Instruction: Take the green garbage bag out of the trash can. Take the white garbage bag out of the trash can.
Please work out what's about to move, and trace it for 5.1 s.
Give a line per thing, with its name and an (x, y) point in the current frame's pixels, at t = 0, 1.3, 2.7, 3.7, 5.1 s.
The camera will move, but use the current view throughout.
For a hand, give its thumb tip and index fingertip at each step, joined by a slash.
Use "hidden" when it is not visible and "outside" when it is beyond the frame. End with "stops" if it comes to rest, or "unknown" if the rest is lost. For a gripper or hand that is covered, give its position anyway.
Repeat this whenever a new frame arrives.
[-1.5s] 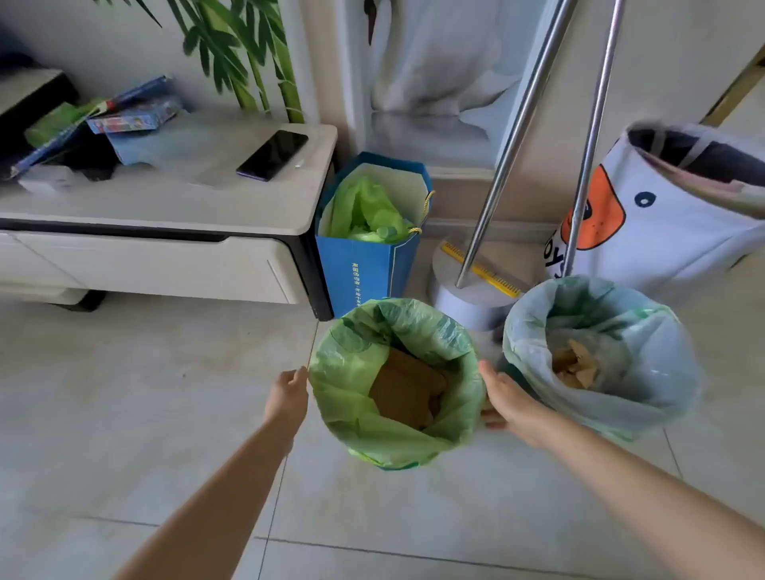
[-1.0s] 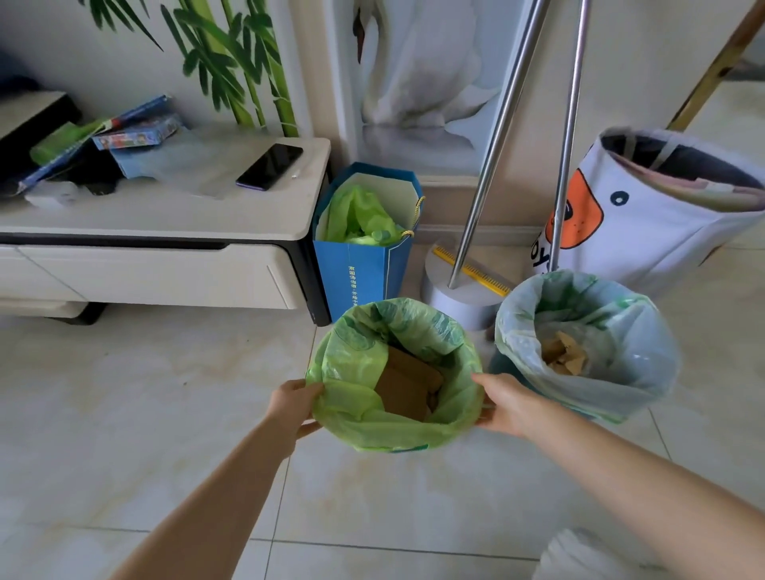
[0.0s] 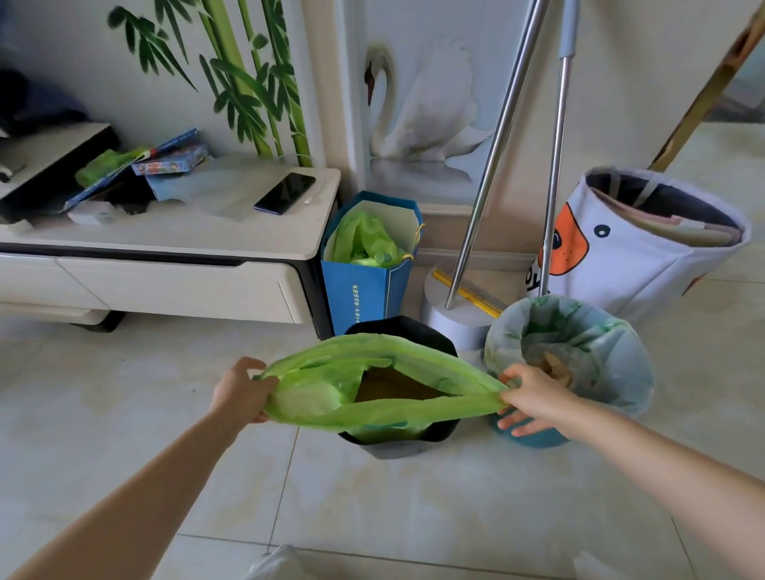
green garbage bag: (385, 385) (390, 279) (388, 474) (402, 487) (402, 487)
left hand: (271, 379)/(267, 369) (151, 140)/(156, 145) (206, 481)/(218, 490) (296, 426)/(287, 399) (497, 332)/(506, 331)
right hand: (504, 396)/(496, 386) (634, 146)/(631, 159) (579, 500)/(583, 524) (576, 443)/(570, 444) (652, 400)/(650, 396)

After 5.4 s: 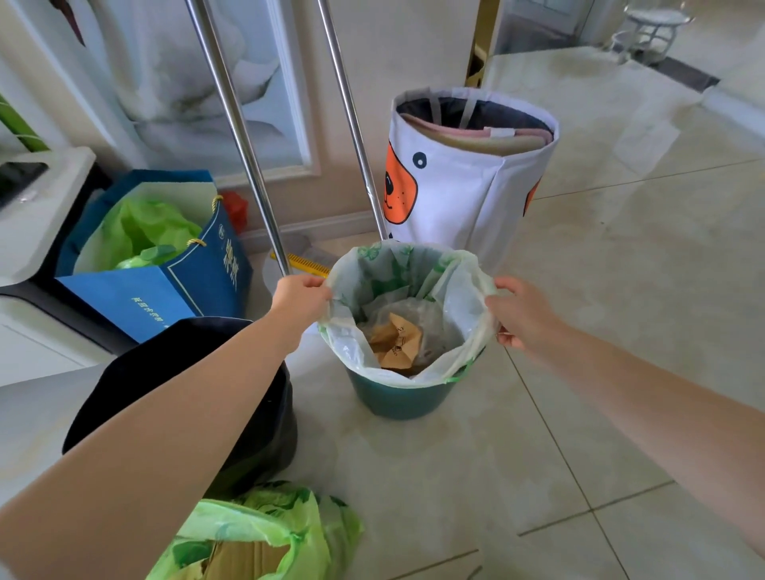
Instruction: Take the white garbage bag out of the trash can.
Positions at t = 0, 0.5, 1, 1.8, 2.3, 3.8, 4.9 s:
white garbage bag: (406, 313) (406, 312) (417, 333) (405, 273) (419, 143) outside outside
left hand: (328, 290)/(331, 282) (257, 290)/(258, 283) (319, 340)/(309, 333) (268, 227)/(270, 228) outside (86, 532)/(90, 547) (226, 550)/(232, 557)
right hand: (492, 302)/(483, 286) (550, 331)/(540, 325) (498, 295)/(505, 275) (544, 170)/(540, 196) outside outside (644, 452)/(649, 434)

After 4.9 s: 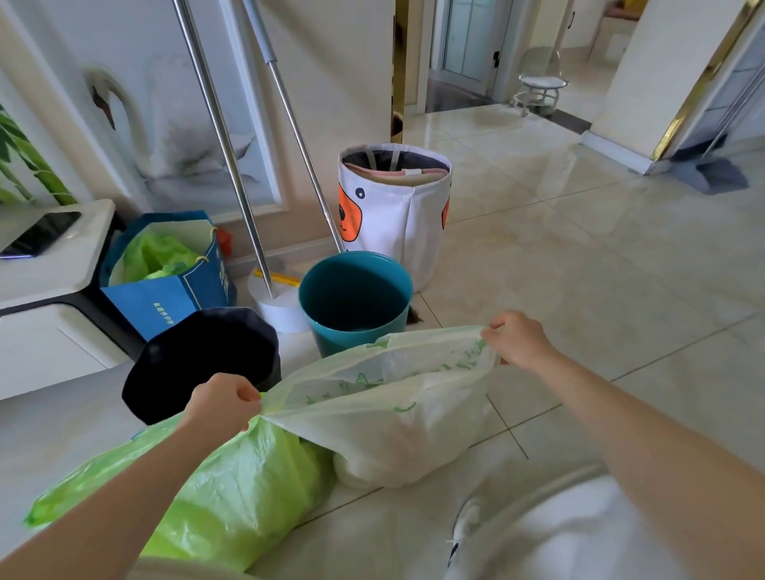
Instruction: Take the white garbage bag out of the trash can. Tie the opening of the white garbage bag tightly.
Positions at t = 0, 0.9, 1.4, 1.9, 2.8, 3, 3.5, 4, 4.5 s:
white garbage bag: (392, 404) (402, 400) (402, 397) (396, 397) (392, 393) (392, 386) (382, 391) (385, 408) (387, 408)
left hand: (253, 405)/(257, 406) (386, 341)/(389, 327) (380, 337)/(386, 333) (374, 342)/(376, 334) (353, 316)/(359, 315) (346, 295)/(356, 293) (348, 269)/(359, 255) (364, 282)/(373, 268) (369, 287)/(385, 278)
right hand: (483, 331)/(492, 327) (423, 411)/(406, 366) (431, 371)/(404, 360) (431, 371)/(419, 372) (432, 350)/(432, 361) (433, 334)/(433, 344) (437, 265)/(426, 260) (412, 274)/(406, 263) (391, 299)/(377, 286)

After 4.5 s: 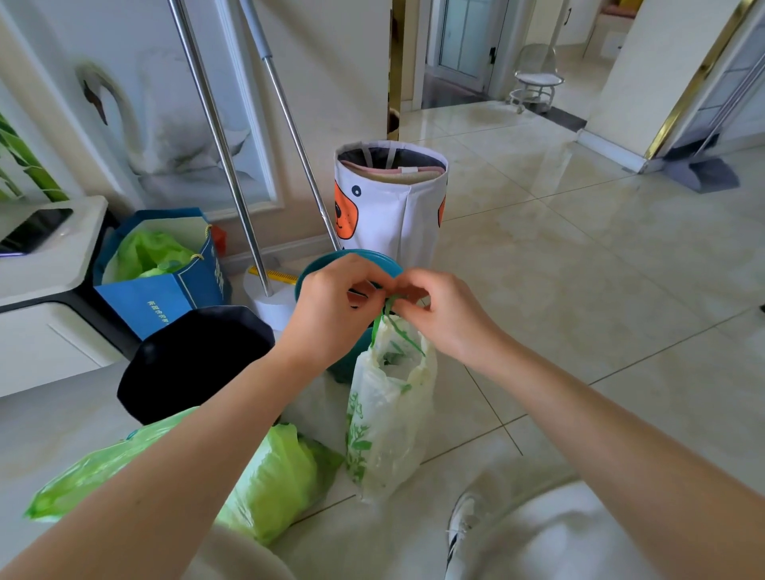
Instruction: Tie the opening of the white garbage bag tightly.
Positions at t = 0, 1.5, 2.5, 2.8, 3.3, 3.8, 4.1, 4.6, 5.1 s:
white garbage bag: (390, 409) (401, 438) (379, 455) (378, 454) (369, 442) (370, 452) (368, 456) stops
left hand: (375, 291)/(390, 282) (403, 364)/(383, 388) (379, 383)/(382, 375) (375, 369)/(375, 370) (363, 359)/(364, 379) (394, 382)/(397, 394) (380, 372)/(385, 388) (378, 364)/(384, 375) (376, 379)/(382, 381)
right hand: (395, 303)/(382, 290) (406, 247)/(437, 253) (375, 274)/(378, 276) (402, 255)/(400, 260) (422, 264)/(415, 294) (397, 268)/(384, 263) (382, 363)/(390, 378) (392, 368)/(393, 400) (364, 384)/(367, 383)

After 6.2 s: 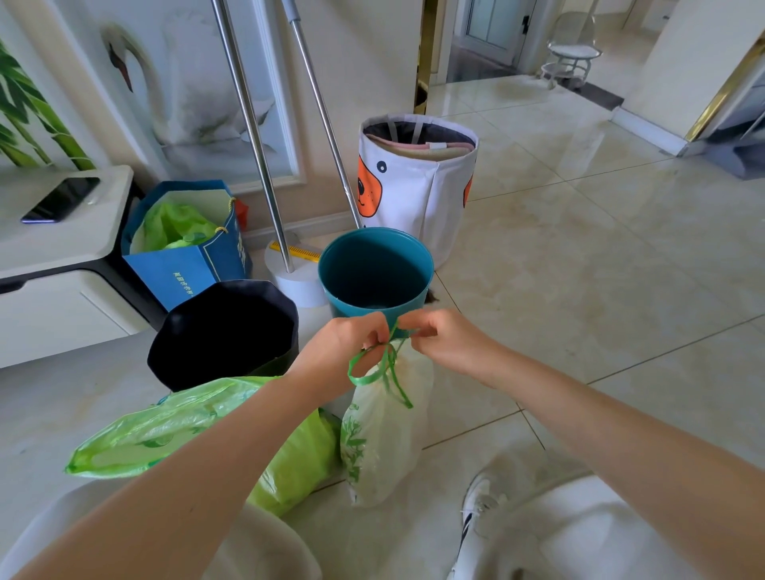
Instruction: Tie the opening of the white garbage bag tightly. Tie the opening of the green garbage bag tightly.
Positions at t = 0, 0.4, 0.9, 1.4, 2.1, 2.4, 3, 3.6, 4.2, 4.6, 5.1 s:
green garbage bag: (285, 457) (285, 457) (285, 457) (285, 457) (285, 457) (285, 457) (160, 473) (141, 478) (113, 537) (122, 558) outside
left hand: (378, 350)/(380, 346) (380, 354)/(388, 353) (380, 396)/(385, 392) (353, 428)/(355, 405) (142, 475)/(149, 476) (166, 468)/(169, 440) (157, 480)/(169, 458) (176, 457)/(192, 449) (132, 492)/(138, 484) (131, 477)/(141, 469) (70, 392)/(82, 394)
right hand: (419, 341)/(396, 323) (433, 297)/(435, 291) (473, 314)/(458, 294) (466, 303)/(469, 309) (311, 306)/(324, 321) (216, 349)/(237, 354) (197, 387)/(186, 392) (168, 376)/(172, 390) (229, 407)/(206, 425) (238, 419)/(235, 429) (162, 334)/(166, 338)

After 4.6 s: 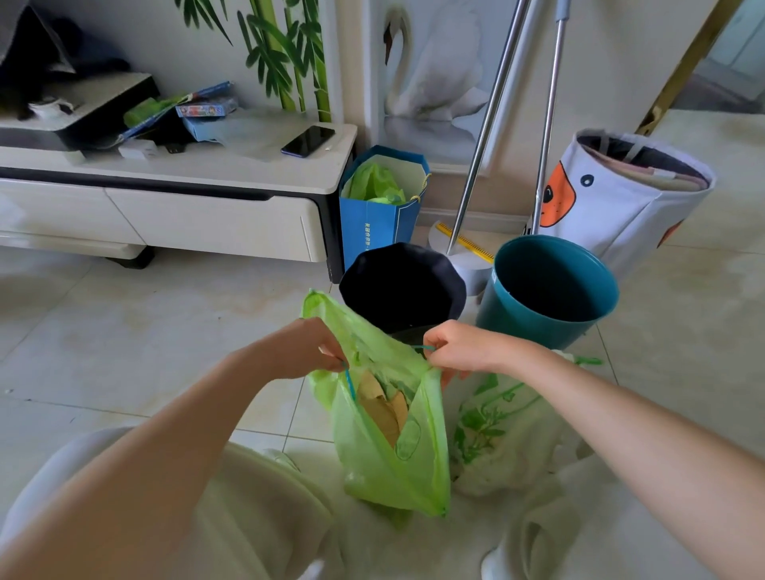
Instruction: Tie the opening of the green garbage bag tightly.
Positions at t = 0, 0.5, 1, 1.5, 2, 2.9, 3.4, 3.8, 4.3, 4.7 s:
green garbage bag: (385, 419) (388, 386) (406, 386) (405, 395) (417, 399) (425, 411) (415, 418) (431, 416) (439, 412) (424, 402)
left hand: (344, 367)/(349, 365) (358, 285)/(370, 290) (381, 267)/(396, 267) (417, 268)/(423, 269) (425, 348)/(422, 351) (437, 338)/(423, 358) (450, 365)/(436, 355) (427, 356)/(422, 347) (438, 349)/(440, 343) (418, 326)/(422, 340)
right hand: (434, 359)/(431, 366) (430, 267)/(429, 271) (438, 245)/(434, 254) (415, 285)/(419, 283) (435, 265)/(433, 268) (449, 228)/(446, 245) (443, 258)/(433, 272) (459, 245)/(442, 250) (452, 248)/(435, 249) (486, 223)/(474, 224)

